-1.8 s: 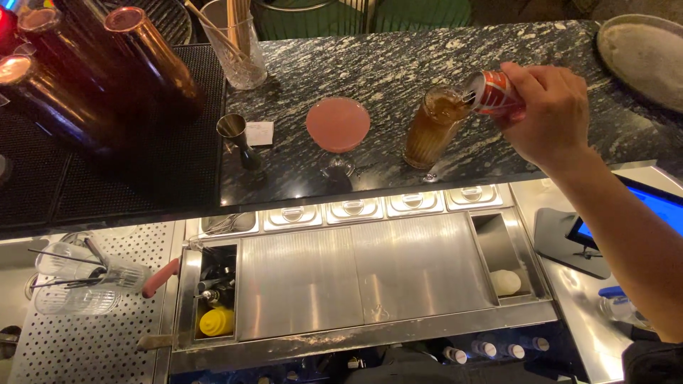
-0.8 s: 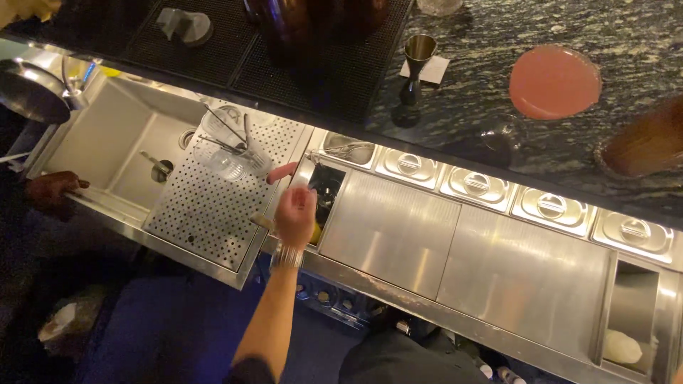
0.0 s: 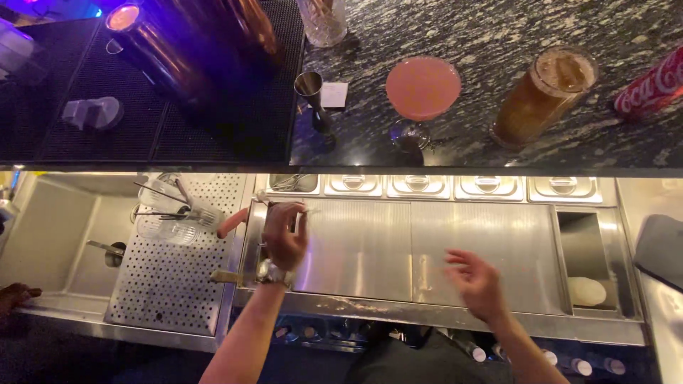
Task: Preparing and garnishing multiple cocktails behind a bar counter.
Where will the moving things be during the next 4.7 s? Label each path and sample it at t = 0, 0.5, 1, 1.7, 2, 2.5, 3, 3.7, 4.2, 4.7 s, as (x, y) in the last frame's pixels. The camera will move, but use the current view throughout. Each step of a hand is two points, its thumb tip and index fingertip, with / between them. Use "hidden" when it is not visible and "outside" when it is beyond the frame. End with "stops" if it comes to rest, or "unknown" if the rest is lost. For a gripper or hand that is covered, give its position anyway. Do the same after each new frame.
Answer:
long metal bar spoon: (297, 211) (487, 272) (595, 329) outside (621, 24) (590, 37) (567, 35) (584, 45) (579, 43) (612, 25)
left hand: (302, 211)/(301, 209) (477, 272)/(479, 250) (383, 229)/(386, 214) (393, 252)/(393, 239) (385, 258)/(385, 247) (387, 263)/(387, 254) stops
right hand: (449, 270)/(452, 252) (480, 271)/(475, 262) (594, 290)/(595, 262) outside (617, 14)/(620, 21) outside outside outside/(606, 2) outside/(606, 1) outside

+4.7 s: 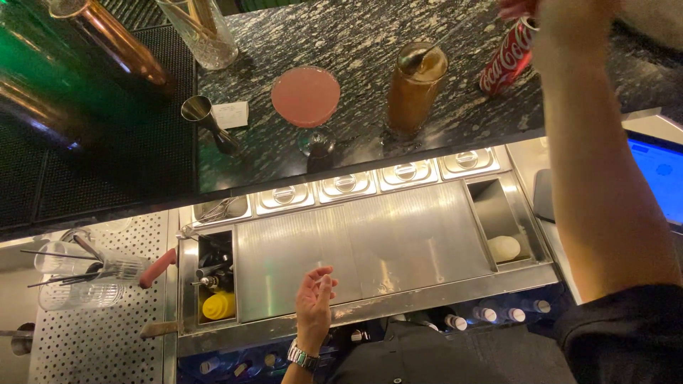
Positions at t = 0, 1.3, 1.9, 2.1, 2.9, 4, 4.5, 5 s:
long metal bar spoon: (454, 32) (579, 4) (622, 159) hidden hidden hidden hidden hidden
left hand: (327, 277)/(329, 270) (334, 286)/(337, 279) (340, 285)/(342, 279) (337, 286)/(339, 279) outside (273, 151)/(265, 150) outside outside
right hand: outside (554, 113)/(519, 56) (635, 122)/(564, 114) (527, 204)/(533, 159) (258, 280)/(259, 266) (471, 235)/(468, 237) unknown

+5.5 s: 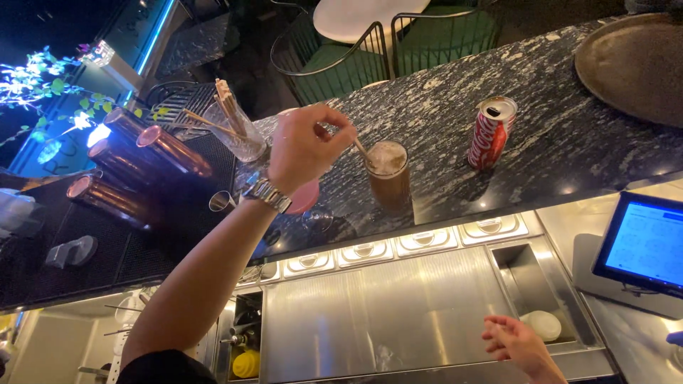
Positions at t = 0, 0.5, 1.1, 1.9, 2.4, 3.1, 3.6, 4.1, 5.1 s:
red Coca-Cola can: (491, 133) (491, 133) (500, 196) (358, 330) (240, 192) (259, 175) hidden hidden hidden
metal jigger: (224, 203) (224, 203) (224, 203) (224, 178) (219, 166) hidden hidden hidden hidden
left hand: (351, 126)/(345, 122) (353, 148)/(332, 111) (341, 317)/(339, 286) (249, 186)/(226, 181) (219, 383)/(216, 376) outside/(383, 380) unknown
right hand: (492, 326)/(487, 323) (501, 223)/(505, 216) (489, 226)/(492, 193) (339, 369)/(331, 324) (217, 228)/(227, 195) outside outside outside unknown

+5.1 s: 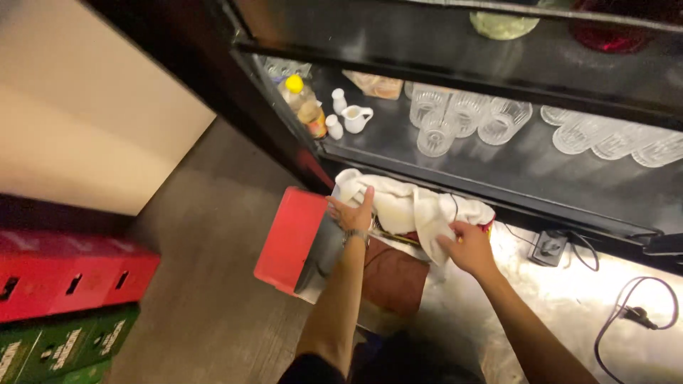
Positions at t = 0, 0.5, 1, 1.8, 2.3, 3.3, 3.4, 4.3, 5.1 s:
white cloth: (416, 209) (431, 241) (426, 274) (440, 234) stops
clear lidded box of dried citrus: (374, 84) hidden hidden (381, 227) (369, 268) (370, 257) (354, 256) (369, 102) (374, 53)
dried orange slice: hidden hidden hidden hidden (371, 238) (277, 250) (325, 267) (299, 295) (293, 246)
left hand: (370, 188)/(334, 188) (430, 245)/(439, 237) (379, 128)/(374, 116) (371, 252)/(340, 197) (352, 269)/(372, 239) (257, 240)/(288, 226) (313, 259)/(334, 247) (287, 293)/(292, 294) (277, 245)/(281, 248)
right hand: (439, 238)/(451, 226) (446, 226)/(433, 230) (461, 252)/(461, 250) (413, 232)/(387, 208) (421, 259)/(376, 236) (419, 247)/(370, 234) (405, 242)/(367, 236) (399, 73)/(392, 72) (366, 133)/(366, 131)

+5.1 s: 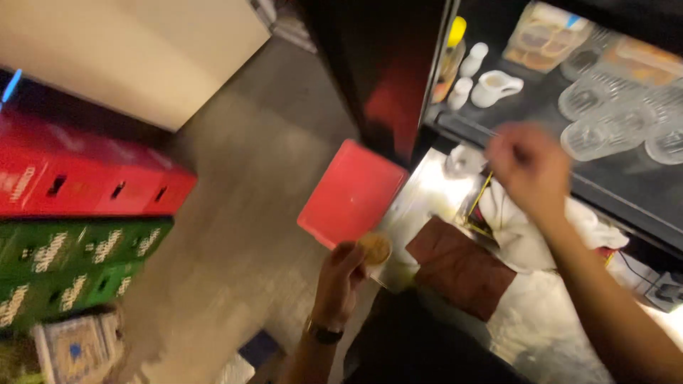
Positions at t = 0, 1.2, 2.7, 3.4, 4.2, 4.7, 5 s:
dried orange slice: (374, 250) outside outside outside outside outside outside
left hand: (357, 247)/(360, 249) outside unknown
right hand: (494, 144)/(495, 141) outside outside outside outside outside outside

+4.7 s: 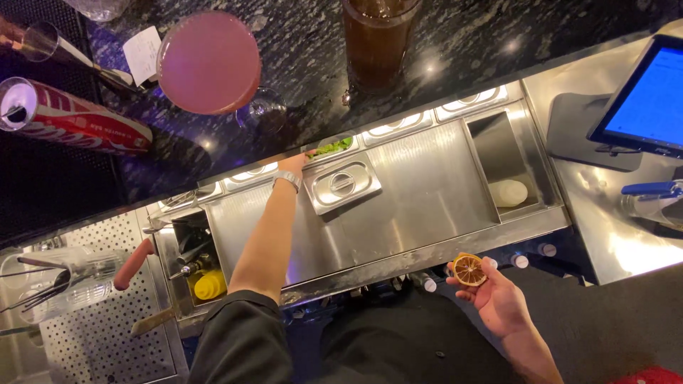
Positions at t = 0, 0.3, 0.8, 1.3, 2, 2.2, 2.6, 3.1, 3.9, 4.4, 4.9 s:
dried orange slice: (470, 270) (465, 267) (464, 268) (464, 269) (464, 268) (461, 264) (456, 266) (407, 228) (411, 235) (429, 238) (435, 242)
green mint sprig: hidden hidden hidden hidden hidden hidden hidden (368, 198) (385, 205) (397, 217) (401, 220)
left hand: (307, 142)/(306, 141) (299, 144)/(304, 143) (305, 152)/(308, 153) (321, 146)/(310, 131) (316, 141)/(311, 135) (308, 141)/(301, 129) (312, 147)/(310, 142) (345, 196)/(351, 193) (358, 207)/(357, 197) (389, 220)/(388, 212) (392, 222)/(389, 216)
right hand: (488, 261)/(463, 258) (481, 258)/(457, 257) (481, 258)/(456, 257) (481, 259)/(457, 258) (480, 257)/(457, 256) (476, 254)/(453, 253) (468, 249)/(450, 256) (395, 204)/(394, 198) (393, 216)/(391, 216) (411, 217)/(404, 216) (412, 225)/(408, 222)

